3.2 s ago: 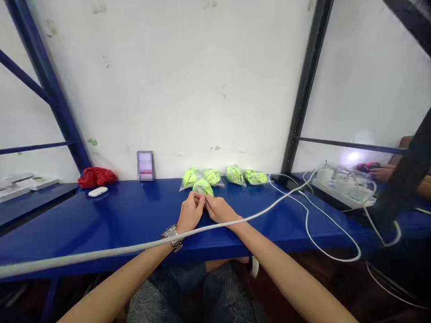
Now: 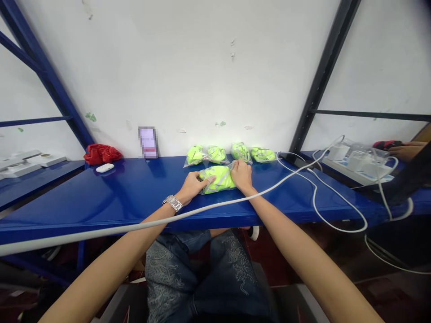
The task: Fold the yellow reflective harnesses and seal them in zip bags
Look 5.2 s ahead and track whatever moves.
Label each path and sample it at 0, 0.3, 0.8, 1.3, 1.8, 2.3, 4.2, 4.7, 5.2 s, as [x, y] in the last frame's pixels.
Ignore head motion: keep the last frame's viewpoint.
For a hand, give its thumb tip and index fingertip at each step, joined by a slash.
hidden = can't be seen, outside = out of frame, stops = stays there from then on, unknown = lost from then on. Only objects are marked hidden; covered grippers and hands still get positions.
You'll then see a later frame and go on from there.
yellow reflective harness with black buckle: [218, 179] [215, 178] [209, 172] [209, 173] [214, 168] [212, 166] [213, 174] stops
clear zip bag: [220, 178] [228, 175] [253, 168] [260, 172] stops
left hand: [216, 178]/[211, 181] [214, 176]/[208, 179] [205, 169]/[196, 167] [202, 166]/[206, 170] [201, 171]/[203, 174] [200, 177]/[195, 163] [188, 176]/[186, 181] [189, 176]/[186, 181] [193, 176]/[190, 176]
right hand: [237, 162]/[234, 165] [247, 160]/[246, 161] [277, 158]/[280, 152] [209, 178]/[210, 163] [228, 163]/[228, 160] [229, 169]/[234, 155] unknown

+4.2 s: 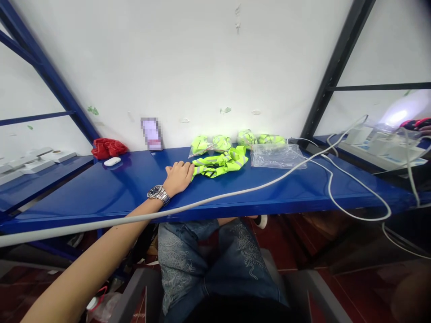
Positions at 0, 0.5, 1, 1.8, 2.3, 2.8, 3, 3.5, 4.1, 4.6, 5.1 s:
clear zip bag: [277, 156] [277, 156] [277, 156] [277, 156] [282, 154] [286, 160] [279, 136] [186, 145] [179, 151] [177, 155] [177, 155]
left hand: [194, 166]/[192, 172] [195, 166]/[192, 171] [199, 166]/[196, 167] [195, 158]/[190, 158] unknown

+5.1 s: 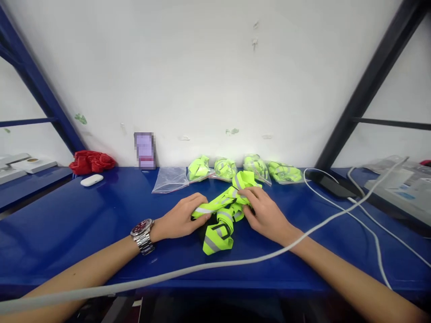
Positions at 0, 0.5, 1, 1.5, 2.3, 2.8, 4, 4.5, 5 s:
yellow reflective harness with black buckle: [225, 208] [226, 197] [224, 194] [224, 190] [224, 190] [224, 189] [222, 190] [224, 193] [226, 197]
left hand: [208, 217]/[209, 210] [202, 199]/[199, 203] [193, 199]/[187, 208] [213, 219]/[216, 209] [210, 222]/[215, 214] [212, 218]/[215, 208] [210, 218]/[211, 191] [216, 229]/[215, 193] [216, 204]/[214, 191]
right hand: [246, 207]/[237, 196] [230, 214]/[222, 212] [237, 222]/[234, 224] [232, 214]/[231, 220] [235, 213]/[233, 218] [243, 206]/[236, 213] [241, 207]/[240, 215] [235, 217]/[236, 224] [232, 229]/[235, 235]

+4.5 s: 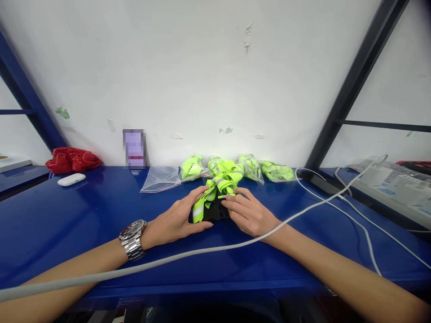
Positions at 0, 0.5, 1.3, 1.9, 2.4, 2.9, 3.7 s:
yellow reflective harness with black buckle: [218, 188] [220, 193] [236, 180] [228, 189] [223, 196] [226, 182] [226, 193]
left hand: [210, 225]/[209, 187] [210, 199]/[207, 186] [222, 155]/[218, 150] [200, 171]/[197, 167] [217, 180]/[219, 176] [220, 173]/[222, 171] [229, 145]/[218, 163]
right hand: [230, 211]/[231, 220] [227, 224]/[230, 231] [252, 192]/[257, 190] [263, 199]/[268, 199] [230, 188]/[225, 189] [250, 141]/[249, 150] [232, 159]/[244, 147]

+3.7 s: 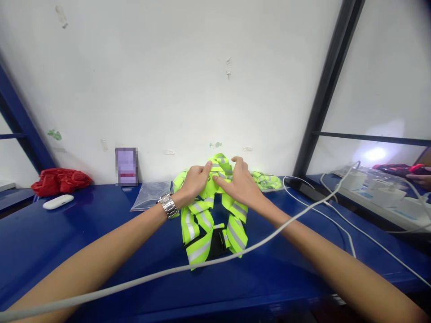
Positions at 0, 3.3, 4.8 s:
yellow reflective harness with black buckle: [214, 208] [208, 193] [213, 192]
left hand: [215, 162]/[206, 180] [193, 157]/[189, 158] [188, 155]/[181, 153]
right hand: [219, 175]/[230, 163] [230, 156]/[238, 160] [235, 168]/[237, 174]

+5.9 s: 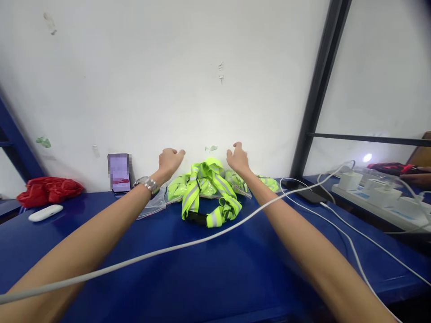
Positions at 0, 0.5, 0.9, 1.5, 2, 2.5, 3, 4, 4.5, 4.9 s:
yellow reflective harness with black buckle: [209, 193] [207, 194] [208, 199] [209, 191] [205, 146] [207, 180] [206, 201] [202, 210] stops
left hand: [186, 153]/[184, 153] [204, 227]/[199, 221] [188, 225]/[185, 224] [193, 195]/[191, 198] [182, 123]/[176, 119] [188, 190]/[188, 186] [187, 221]/[188, 214] [206, 245]/[210, 238] [199, 251]/[200, 253] [199, 251]/[204, 232]
right hand: [226, 152]/[228, 148] [219, 234]/[212, 226] [247, 225]/[247, 227] [231, 199]/[235, 207] [228, 130]/[242, 127] [228, 186]/[239, 174] [233, 214]/[234, 204] [216, 235]/[212, 210] [206, 254]/[195, 231] [209, 252]/[200, 236]

